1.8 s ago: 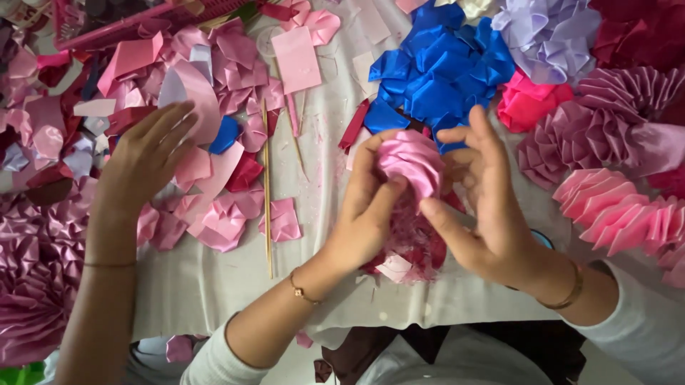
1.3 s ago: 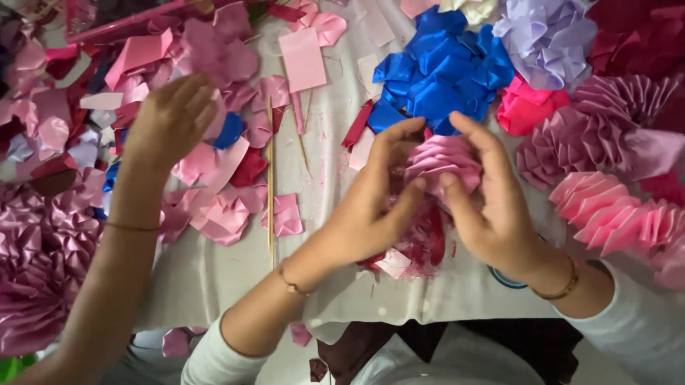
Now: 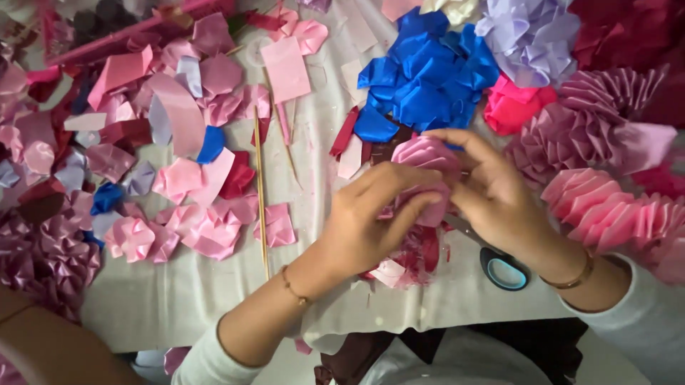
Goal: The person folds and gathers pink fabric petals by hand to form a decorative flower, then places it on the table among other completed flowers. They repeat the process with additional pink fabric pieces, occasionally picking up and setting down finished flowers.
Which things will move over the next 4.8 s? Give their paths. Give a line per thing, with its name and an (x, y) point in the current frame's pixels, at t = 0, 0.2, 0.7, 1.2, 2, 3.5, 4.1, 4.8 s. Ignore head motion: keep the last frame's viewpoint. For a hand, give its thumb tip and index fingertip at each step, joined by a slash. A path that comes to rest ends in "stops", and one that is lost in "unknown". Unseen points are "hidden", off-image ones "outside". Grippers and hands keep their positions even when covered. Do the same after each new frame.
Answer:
stack of folded pink satin petals: (428, 166) (422, 168) (416, 184) (416, 172) (408, 181) (407, 201) (407, 199) (406, 179)
left hand: (434, 199)/(437, 184) (440, 203)/(437, 183) (431, 187)/(409, 134) (422, 187)/(416, 160) (420, 194)/(404, 192) (382, 146)/(440, 212) (405, 160)/(441, 172) (411, 180)/(423, 175)
right hand: (434, 180)/(427, 137) (432, 185)/(415, 139) (440, 203)/(409, 152) (440, 188)/(443, 130) (425, 195)/(421, 145) (398, 253)/(406, 145) (445, 184)/(405, 154) (426, 185)/(423, 152)

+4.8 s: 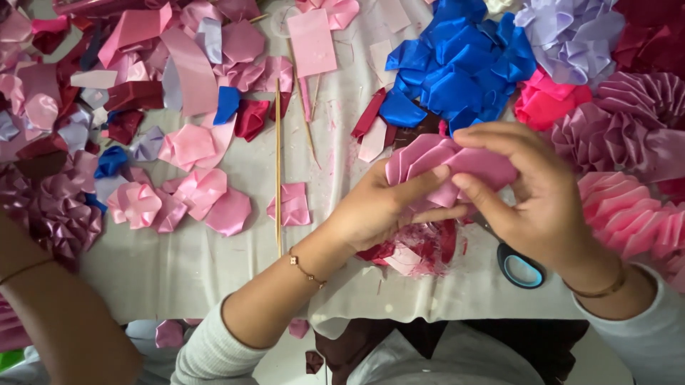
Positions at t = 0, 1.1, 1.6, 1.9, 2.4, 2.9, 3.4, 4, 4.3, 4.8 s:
stack of folded pink satin petals: (439, 169) (431, 175) (428, 168) (408, 168) (435, 171) (445, 173) (447, 158) (429, 197) (430, 210) (430, 233)
left hand: (444, 170)/(455, 166) (417, 141)/(449, 150) (424, 157)/(433, 149) (401, 130)/(418, 107) (403, 124)/(449, 139) (429, 192)/(431, 125) (430, 162)/(438, 150) (420, 164)/(461, 156) (440, 178)/(471, 168) (440, 219)/(476, 217)
right hand: (459, 176)/(461, 141) (449, 186)/(457, 177) (481, 174)/(475, 155) (500, 160)/(490, 140) (483, 170)/(474, 159) (467, 174)/(462, 166) (489, 159)/(490, 147) (460, 201)/(456, 188) (458, 208)/(450, 189) (456, 234)/(446, 219)

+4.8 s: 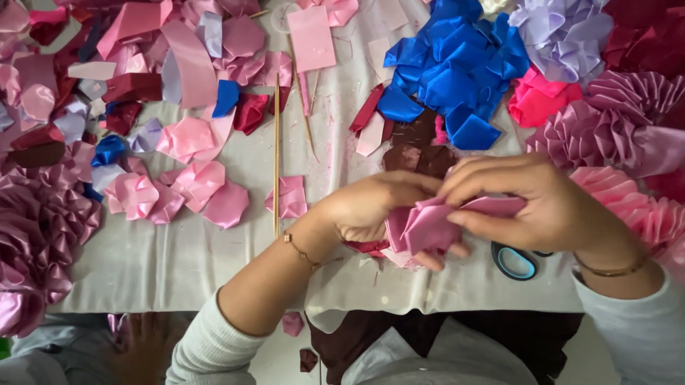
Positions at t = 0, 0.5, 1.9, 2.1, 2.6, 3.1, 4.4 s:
stack of folded pink satin petals: (426, 225) (409, 222) (420, 199) (419, 205) (421, 198) (424, 207) (425, 202)
left hand: (436, 212)/(470, 211) (429, 190)/(462, 196) (426, 154)/(464, 163) (436, 146)/(467, 190) (435, 177)/(462, 173) (437, 164)/(467, 199) (441, 167)/(473, 189)
right hand: (452, 225)/(442, 210) (434, 221)/(425, 209) (446, 194)/(444, 182) (450, 196)/(437, 181) (482, 192)/(475, 163) (447, 191)/(444, 174) (437, 187)/(450, 169)

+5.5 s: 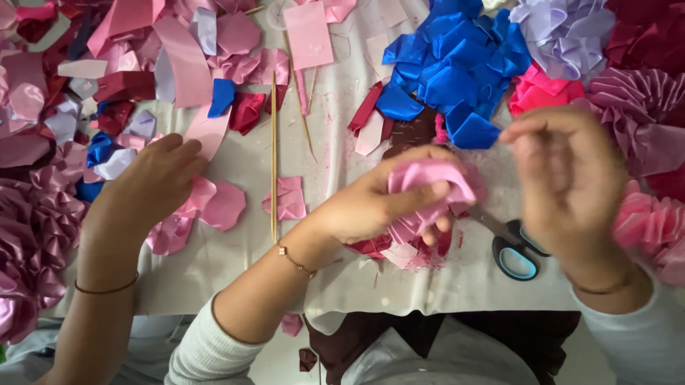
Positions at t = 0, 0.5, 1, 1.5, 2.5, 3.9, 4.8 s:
stack of folded pink satin petals: (425, 196) (397, 166) (417, 216) (427, 210) (417, 159) (493, 180) (485, 143)
creased pink satin petal: (272, 66) (272, 66) (272, 66) (272, 66) (272, 66) (272, 66) (441, 163)
left hand: (440, 198)/(463, 183) (412, 144)/(430, 135) (441, 182)/(468, 208) (428, 230)/(389, 112) (429, 165)/(443, 130) (357, 136)/(365, 134) (399, 152)/(425, 157)
right hand: (522, 140)/(515, 128) (499, 159)/(493, 149) (436, 192)/(441, 175) (436, 212)/(414, 173) (435, 197)/(481, 107) (512, 167)/(501, 155) (501, 142)/(494, 133)

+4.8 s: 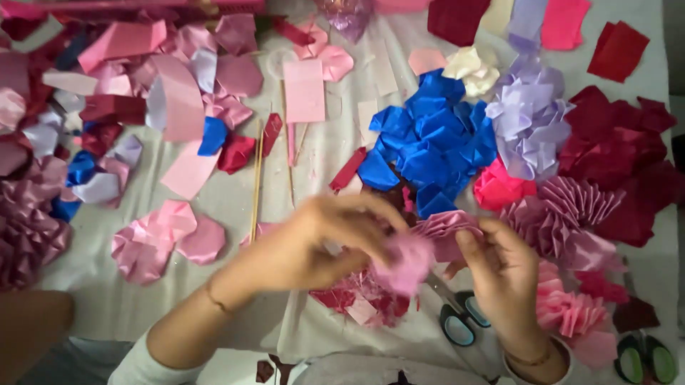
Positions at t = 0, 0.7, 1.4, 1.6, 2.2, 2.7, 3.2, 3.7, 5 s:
stack of folded pink satin petals: (447, 232) (423, 242) (438, 274) (434, 269) (432, 257) (438, 255) (437, 258) (446, 239) (441, 231)
creased pink satin petal: (405, 263) (436, 286) hidden hidden hidden hidden hidden hidden hidden
rounded mauve-pink satin petal: (239, 75) (239, 75) (239, 75) (239, 75) (239, 75) (239, 75) (234, 73) (399, 218) hidden
left hand: (370, 251)/(389, 273) (398, 307)/(402, 306) (397, 263)/(468, 232) (402, 259)/(469, 223) (438, 294)/(465, 187) (355, 153)/(358, 103) (220, 54)/(233, 45) (404, 222)/(379, 245) (221, 54)/(229, 25)
right hand: (460, 237)/(456, 224) (437, 253)/(436, 235) (434, 254)/(433, 274) (427, 272)/(426, 267) (440, 264)/(434, 245) (450, 255)/(457, 222) (453, 255)/(453, 253) (456, 240)/(451, 228) (461, 236)/(486, 221)

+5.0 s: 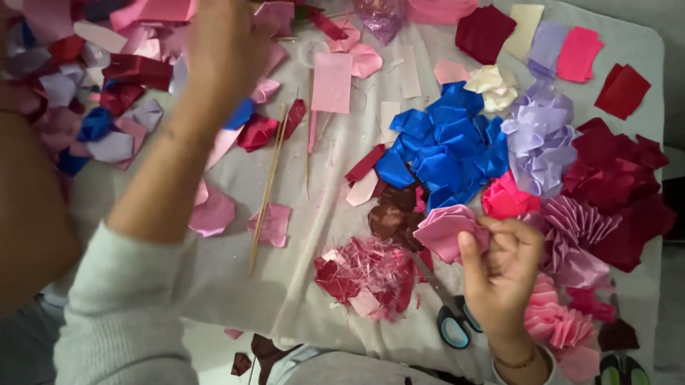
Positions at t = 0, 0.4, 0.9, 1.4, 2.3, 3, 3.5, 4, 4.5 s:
stack of folded pink satin petals: (449, 232) (444, 231) (427, 253) (442, 235) (442, 237) (439, 238) (440, 244) (439, 256) (433, 241)
folded dusty-pink satin petal: (274, 18) (267, 26) (428, 232) hidden hidden hidden hidden hidden hidden
smooth pink satin petal: (272, 56) (272, 56) (272, 56) (272, 56) (267, 56) (356, 99) (287, 85) (287, 85) (295, 84)
left hand: (259, 33)/(273, 6) (262, 12)/(271, 19) (402, 254)/(424, 252) (419, 234)/(437, 193) (231, 56)/(250, 29) (338, 81)/(343, 90) (430, 250)/(446, 225) (406, 241)/(449, 221) (289, 88)/(284, 67)
right hand: (468, 239)/(494, 226) (463, 238)/(456, 232) (451, 250)/(432, 236) (441, 245)/(464, 217) (450, 241)/(462, 213) (449, 240)/(465, 217) (441, 248)/(457, 217) (436, 250)/(442, 222) (446, 240)/(450, 220)

